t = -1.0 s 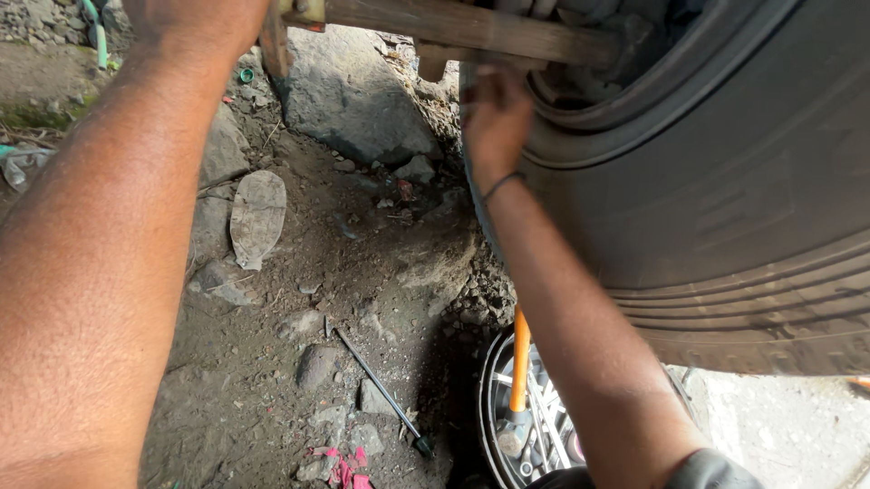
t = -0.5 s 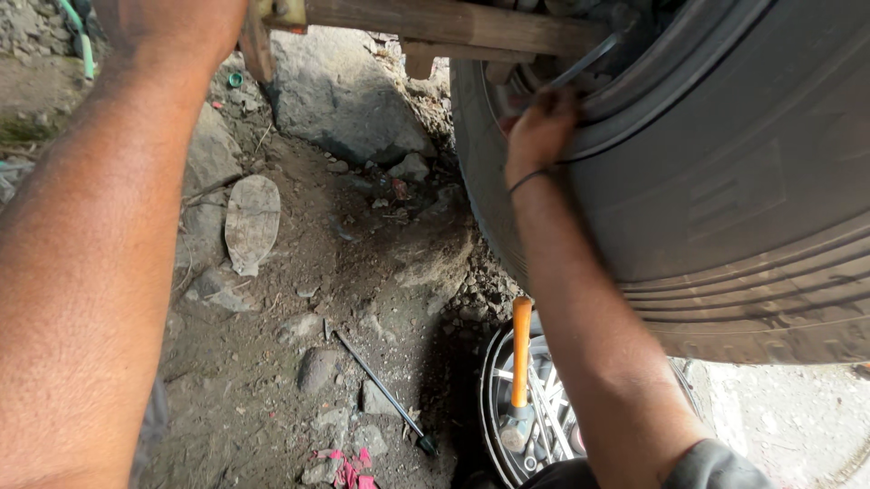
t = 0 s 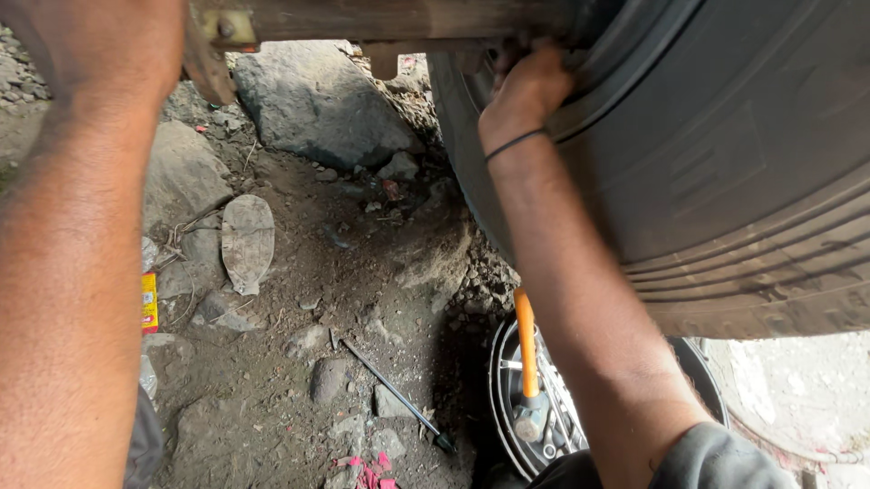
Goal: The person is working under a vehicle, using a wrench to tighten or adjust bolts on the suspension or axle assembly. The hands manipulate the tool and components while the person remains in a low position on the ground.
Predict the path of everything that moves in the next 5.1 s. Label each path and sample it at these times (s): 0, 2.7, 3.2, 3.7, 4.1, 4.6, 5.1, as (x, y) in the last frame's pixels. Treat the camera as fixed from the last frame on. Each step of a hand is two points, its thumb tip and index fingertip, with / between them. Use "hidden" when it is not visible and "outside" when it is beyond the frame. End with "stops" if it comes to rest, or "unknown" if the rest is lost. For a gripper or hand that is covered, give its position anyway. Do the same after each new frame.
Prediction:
slim flat metal hand tool: hidden (311, 102) (316, 74) (290, 72) (311, 34) (255, 37) (267, 25)
right hand: (544, 41)/(525, 47) (301, 76)/(283, 84) (319, 85)/(316, 94) (320, 96)/(320, 111) (316, 48)/(313, 36) (304, 83)/(298, 81) (288, 75)/(292, 68)

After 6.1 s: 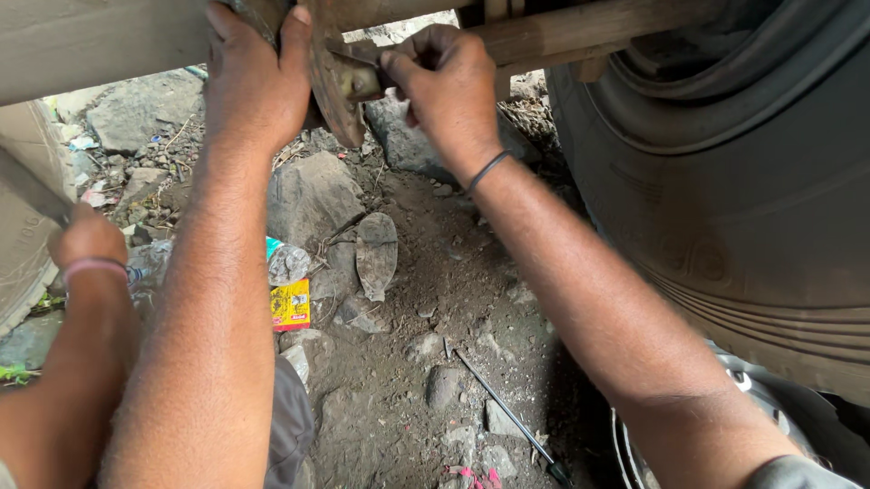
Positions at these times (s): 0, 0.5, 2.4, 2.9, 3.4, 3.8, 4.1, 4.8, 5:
slim flat metal hand tool: (363, 57) (372, 39) hidden hidden hidden hidden hidden hidden hidden
left hand: (301, 21)/outside (302, 22)/outside (314, 27)/(272, 17) (323, 25)/(274, 12) (343, 56)/(248, 12) (347, 61)/(245, 10) (339, 46)/(245, 8) (329, 48)/outside (329, 47)/(234, 2)
right hand: (399, 59)/(404, 67) (399, 44)/(392, 23) (389, 23)/(402, 16) unknown

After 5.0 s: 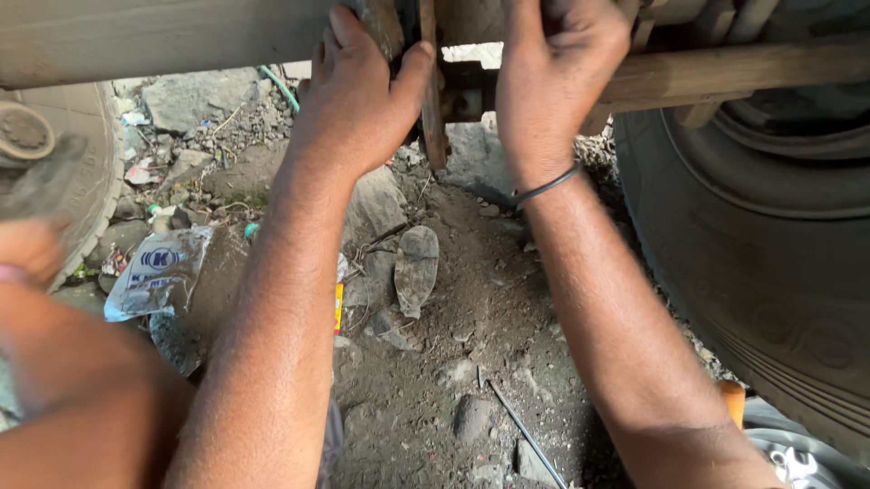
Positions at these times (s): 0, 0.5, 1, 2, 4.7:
slim flat metal hand tool: hidden hidden outside hidden (448, 91)
left hand: (423, 53)/(335, 0) (428, 52)/(350, 14) (427, 52)/(349, 18) (425, 55)/(342, 15) (362, 38)/(370, 54)
right hand: outside/(516, 27) outside/(555, 22) (555, 22)/(543, 6) outside (476, 77)/(461, 70)

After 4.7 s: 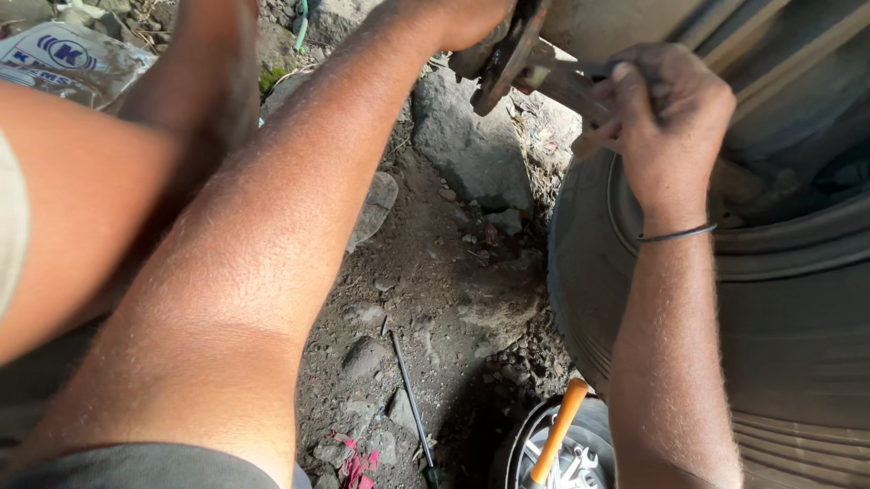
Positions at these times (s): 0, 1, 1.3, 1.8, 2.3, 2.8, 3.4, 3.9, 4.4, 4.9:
slim flat metal hand tool: (595, 69) (614, 64) (595, 55) (588, 53) hidden hidden (552, 120) (537, 107) (531, 115) (549, 117)
left hand: outside outside outside (557, 6)/outside (557, 5)/outside outside (577, 3)/outside (590, 4)/outside (599, 7)/outside (592, 11)/outside
right hand: (629, 71)/(619, 58) (626, 75)/(630, 60) (605, 86)/(603, 69) (598, 69)/(587, 75) (601, 41)/(587, 41) (620, 78)/(599, 77) (557, 155)/(538, 145) (533, 128)/(520, 133) (536, 137)/(521, 136) (568, 113)/(554, 112)

